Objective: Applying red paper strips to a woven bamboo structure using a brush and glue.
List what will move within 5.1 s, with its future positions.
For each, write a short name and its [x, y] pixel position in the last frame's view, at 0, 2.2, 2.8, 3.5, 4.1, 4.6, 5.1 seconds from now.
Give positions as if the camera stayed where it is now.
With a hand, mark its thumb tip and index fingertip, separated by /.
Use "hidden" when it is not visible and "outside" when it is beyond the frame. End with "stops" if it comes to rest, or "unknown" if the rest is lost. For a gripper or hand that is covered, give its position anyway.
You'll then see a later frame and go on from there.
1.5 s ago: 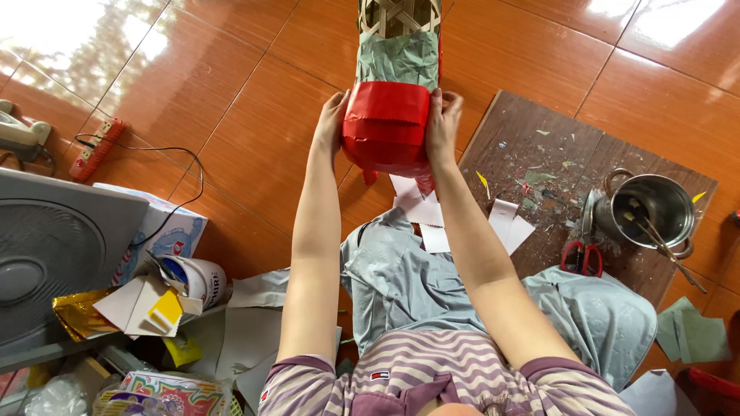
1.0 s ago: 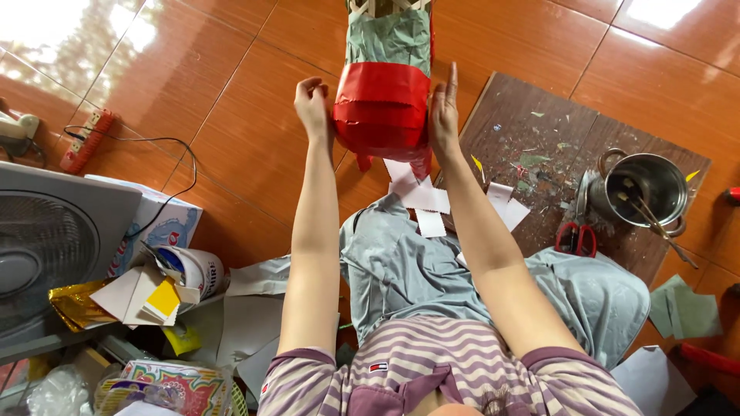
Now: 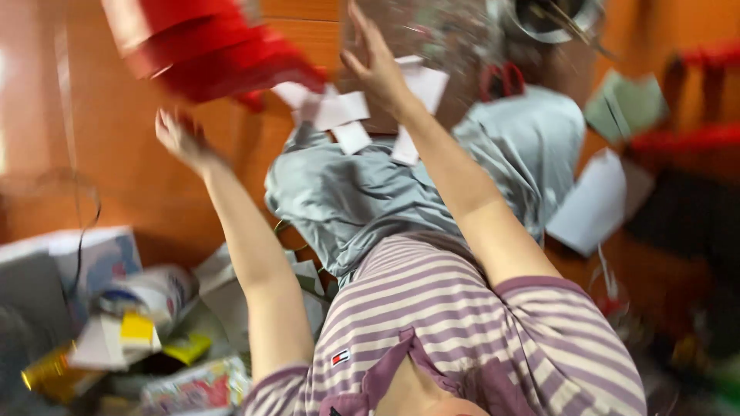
green paper square: [634, 104] [665, 82] [389, 168] [383, 165] [336, 156] [349, 149] [352, 153]
pair of wooden glue brushes: [572, 25] [572, 25] [572, 25] [539, 19] [514, 47] [356, 146] [354, 175]
left hand: [163, 112]/[161, 107] [382, 157]/[387, 155] [380, 159]/[373, 138] [372, 165]/[365, 147] [316, 156]/[311, 136] [301, 159]/[325, 128] [296, 160]/[327, 128]
right hand: [343, 58]/[353, 9] [657, 111]/[677, 84] [437, 140]/[420, 108] [548, 28]/[561, 16] [536, 108]/[532, 91] [422, 168]/[401, 149] [418, 196]/[396, 179]

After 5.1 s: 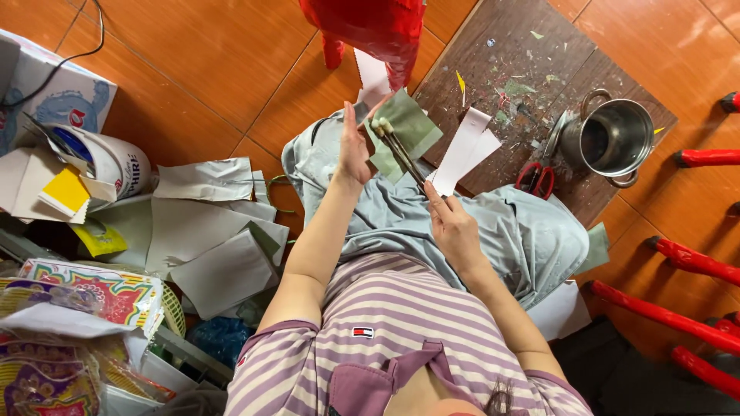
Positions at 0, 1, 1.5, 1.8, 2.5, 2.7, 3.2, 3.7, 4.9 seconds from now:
green paper square: [401, 134] [411, 147] [421, 132] [410, 128] [393, 119] [393, 110] [394, 107] [396, 106] [376, 124]
pair of wooden glue brushes: [401, 156] [435, 139] [426, 137] [452, 130] [441, 143] [423, 158] [403, 166] [403, 175] [601, 151]
left hand: [345, 102]/[392, 96] [393, 121]/[410, 104] [400, 120]/[407, 93] [392, 115]/[391, 86] [376, 114]/[396, 111] [374, 108]/[395, 105] [376, 106]/[397, 107] [372, 113]/[393, 111] [362, 118]/[386, 114]
right hand: [429, 208]/[426, 183] [455, 194]/[456, 172] [445, 194]/[447, 170] [462, 189]/[468, 166] [451, 193]/[456, 170] [443, 206]/[445, 182] [428, 218]/[428, 195] [427, 222]/[427, 203] [591, 189]/[594, 182]

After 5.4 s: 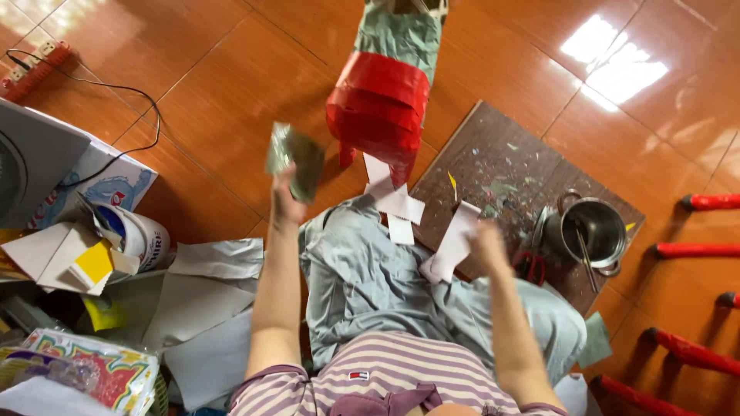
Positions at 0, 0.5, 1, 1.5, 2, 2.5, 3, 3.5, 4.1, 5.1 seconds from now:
green paper square: [295, 161] outside outside hidden hidden hidden hidden hidden hidden hidden
green paper square: [594, 340] [594, 340] [594, 340] [594, 340] [594, 340] [594, 340] [594, 340] [594, 340] [641, 251] [469, 206]
left hand: [291, 165]/[297, 150] outside outside outside outside [394, 11]/outside [411, 133]/[415, 133] [438, 197]/[439, 194] [436, 198]/[438, 199] [458, 194]/[466, 194]
right hand: [465, 235]/[473, 229] [407, 165]/[427, 134] [407, 158]/[410, 149] [407, 159]/[414, 139] [405, 157]/[417, 127] [411, 159]/[425, 135] [446, 203]/[447, 202] [627, 278]/[623, 273] [603, 262]/[627, 263] [485, 209]/[490, 192]

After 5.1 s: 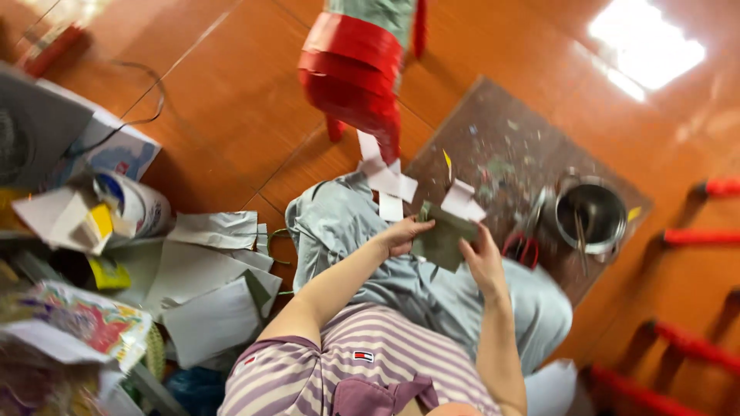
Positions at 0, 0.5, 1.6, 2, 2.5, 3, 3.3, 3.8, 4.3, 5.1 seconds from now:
green paper square: [443, 236] [404, 232] [405, 202] [401, 192] [411, 187] [404, 186] [398, 183] [402, 183] [400, 171] [406, 168]
pair of wooden glue brushes: [580, 237] [572, 215] [409, 209] [400, 216] [402, 204] [418, 194] [448, 185] [434, 192] [404, 226] [431, 213]
left hand: [433, 219]/[443, 219] [402, 216]/[411, 215] [404, 187]/[409, 185] [371, 165]/[397, 172] [398, 186]/[404, 183] [389, 193]/[398, 181] [380, 184]/[393, 177] [364, 168]/[401, 168] [376, 163]/[394, 152] [377, 161]/[392, 143]
right hand: [460, 240]/[468, 220] [569, 237]/[578, 234] [441, 266]/[436, 235] [430, 270]/[429, 248] [426, 263]/[426, 238] [443, 250]/[443, 230] [463, 245]/[467, 225] [457, 248]/[460, 227] [429, 277]/[427, 257] [449, 270]/[453, 249]

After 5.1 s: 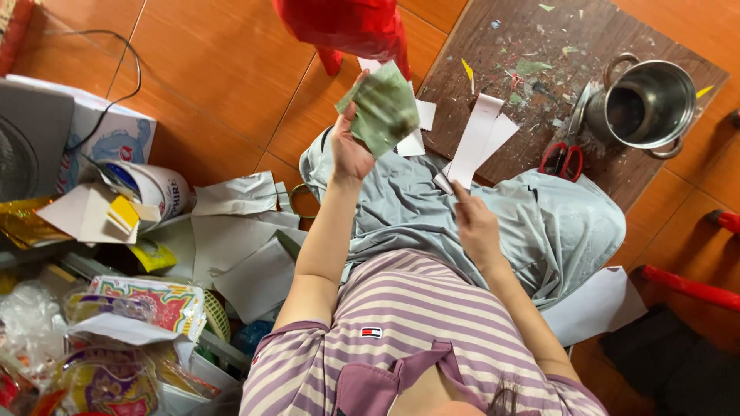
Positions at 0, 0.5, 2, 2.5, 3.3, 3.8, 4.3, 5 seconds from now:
green paper square: [380, 109] [385, 117] [424, 146] [457, 56] outside outside hidden hidden
pair of wooden glue brushes: [423, 153] [445, 146] [645, 131] [645, 131] [645, 131] [645, 131] [645, 131] [631, 103]
left hand: [350, 101]/[365, 73] [359, 113]/[373, 80] [391, 124]/[424, 123] [385, 88]/[431, 94] outside outside outside [448, 148]/[433, 122]
right hand: [458, 204]/[460, 181] [463, 196]/[464, 174] [471, 133]/[474, 83] outside/[452, 6] outside outside [481, 114]/[477, 108] [585, 132]/[619, 110]

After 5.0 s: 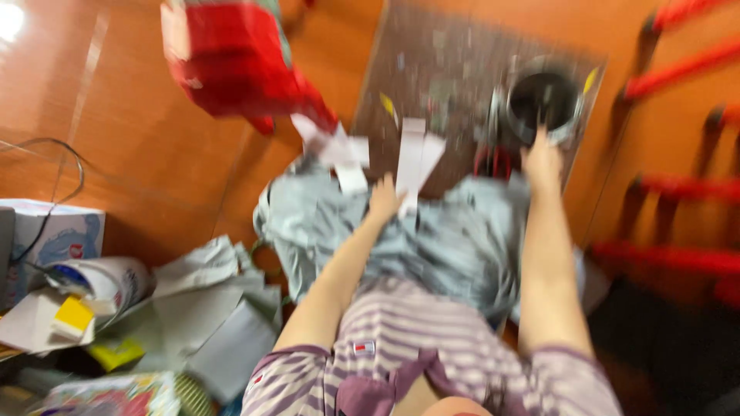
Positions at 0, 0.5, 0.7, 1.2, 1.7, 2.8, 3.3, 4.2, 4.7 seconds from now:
pair of wooden glue brushes: [542, 118] [521, 128] [525, 123] [535, 121] [549, 111] [418, 188] [455, 169] [532, 128] [518, 157]
red paper strip with white back: [409, 162] [409, 162] [406, 172] [411, 166] [409, 164] [416, 170] [407, 167] [390, 144] [406, 166]
left hand: [408, 190]/[389, 170] [396, 196]/[390, 189] [394, 188]/[393, 188] [396, 187]/[395, 182] [399, 181]/[391, 173] [415, 192]/[420, 192] [403, 173]/[407, 172] [371, 145]/[392, 140] [389, 169]/[398, 175]
right hand: [522, 149]/[544, 125] [527, 141]/[526, 127] [529, 145]/[528, 139] [536, 146]/[537, 137] [549, 146]/[550, 138] [440, 230]/[442, 204] [435, 181]/[439, 160] [529, 170]/[536, 155] [408, 198]/[387, 183]

